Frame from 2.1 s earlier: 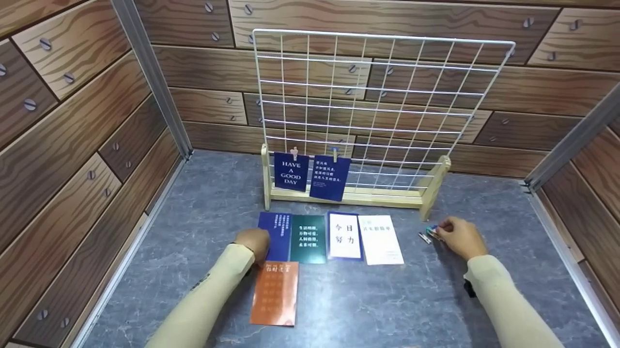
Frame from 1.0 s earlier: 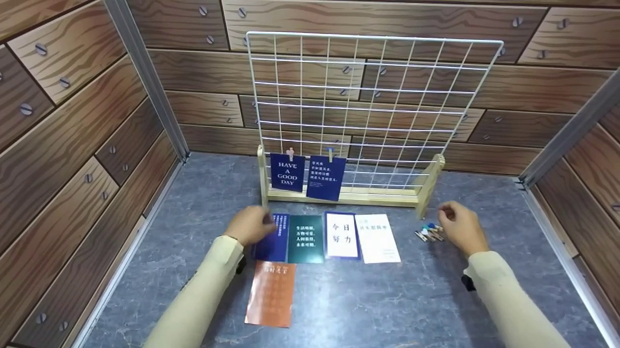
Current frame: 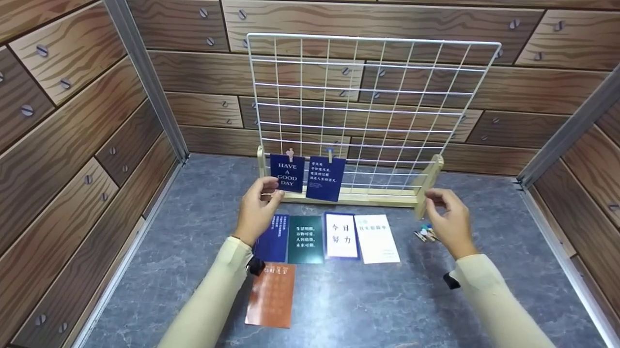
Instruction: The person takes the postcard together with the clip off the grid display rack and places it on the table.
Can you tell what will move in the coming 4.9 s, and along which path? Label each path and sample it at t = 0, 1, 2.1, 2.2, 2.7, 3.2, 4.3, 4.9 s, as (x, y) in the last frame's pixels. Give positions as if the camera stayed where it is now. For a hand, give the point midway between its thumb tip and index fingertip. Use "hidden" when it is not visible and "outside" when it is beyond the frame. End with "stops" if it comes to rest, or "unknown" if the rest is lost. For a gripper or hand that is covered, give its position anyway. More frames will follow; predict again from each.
left hand: (291, 190) (296, 188) (315, 181) (316, 180) (319, 177) (319, 178) stops

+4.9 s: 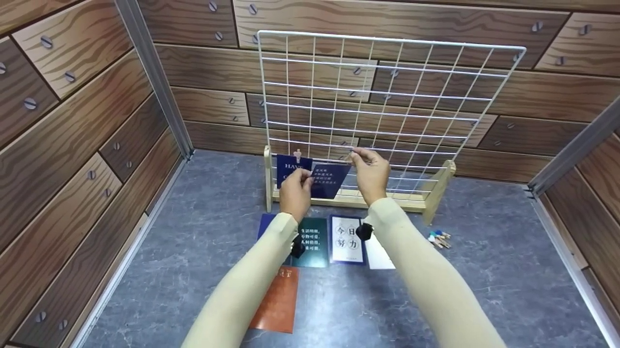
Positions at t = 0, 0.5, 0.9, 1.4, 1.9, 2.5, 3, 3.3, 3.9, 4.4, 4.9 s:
navy postcard with horizontal Chinese text: (328, 180) (328, 183) (329, 187) (328, 193) (330, 202) (334, 215) (334, 225) (335, 255) (332, 289) (332, 301) (333, 304)
small wooden clip with blue decoration: (350, 155) (357, 157) (369, 174) (400, 187) (416, 205) (429, 216) (435, 225) (438, 232) (436, 241) (431, 246) (430, 247)
left hand: (322, 182) (321, 184) (323, 189) (321, 187) (323, 204) (324, 215) (326, 226) (331, 240) (329, 272) (330, 281) (329, 284)
right hand: (360, 157) (369, 160) (381, 177) (409, 191) (422, 207) (436, 217) (442, 224) (443, 231) (441, 246) (437, 250) (436, 251)

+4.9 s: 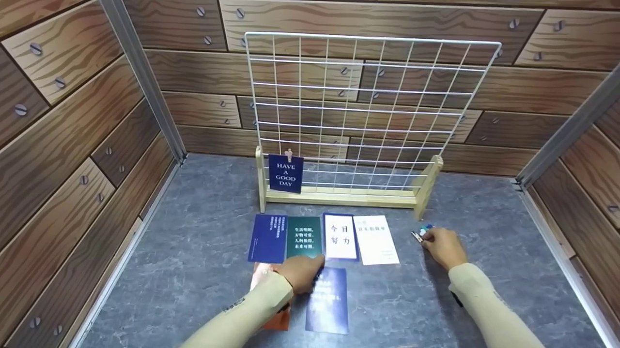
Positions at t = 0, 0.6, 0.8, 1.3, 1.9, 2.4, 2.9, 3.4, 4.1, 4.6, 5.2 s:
left hand: (323, 280) (326, 283) (330, 287) (330, 284) (331, 256) (297, 215) (279, 202) (273, 199) (272, 190) (275, 183) (280, 173)
right hand: (428, 245) (427, 244) (427, 244) (427, 243) (435, 237) (440, 227) (438, 222) (428, 220) (406, 209) (384, 200) (346, 183)

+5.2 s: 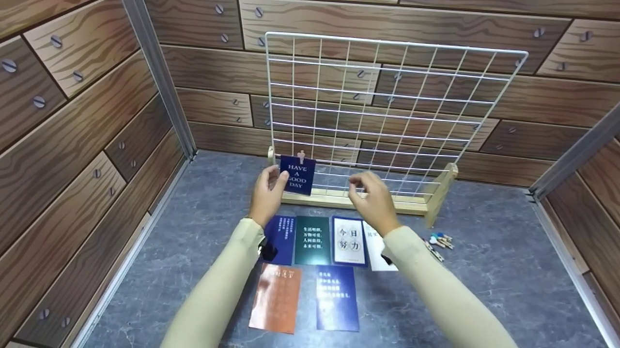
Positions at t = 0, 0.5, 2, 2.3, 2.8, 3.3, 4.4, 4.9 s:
navy HAVE A GOOD DAY postcard: (297, 175) (297, 174) (296, 177) (298, 178) (300, 178) (306, 182) (312, 187) (314, 190)
small wooden clip with pink decoration: (301, 157) (301, 157) (300, 158) (305, 159) (312, 158) (325, 162) (391, 182) (430, 195)
left hand: (291, 175) (292, 170) (291, 173) (293, 174) (295, 176) (299, 180) (301, 187) (302, 188)
right hand: (358, 188) (326, 172) (308, 161) (313, 161) (319, 160) (333, 164) (399, 183) (438, 196)

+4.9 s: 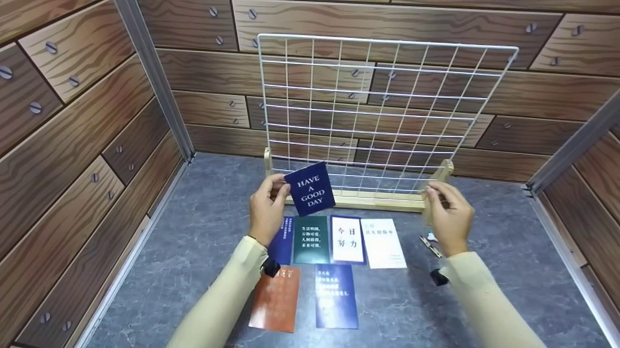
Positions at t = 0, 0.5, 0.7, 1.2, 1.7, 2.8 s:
navy HAVE A GOOD DAY postcard: (310, 189) (317, 199) (321, 201) (354, 242) (381, 304) (385, 311)
small wooden clip with pink decoration: (425, 190) (450, 203) (454, 206) (453, 217) (441, 238) (444, 250)
left hand: (298, 187) (302, 193) (306, 195) (339, 230) (372, 275) (381, 304)
right hand: (433, 191) (461, 205) (464, 207) (458, 219) (449, 241) (450, 253)

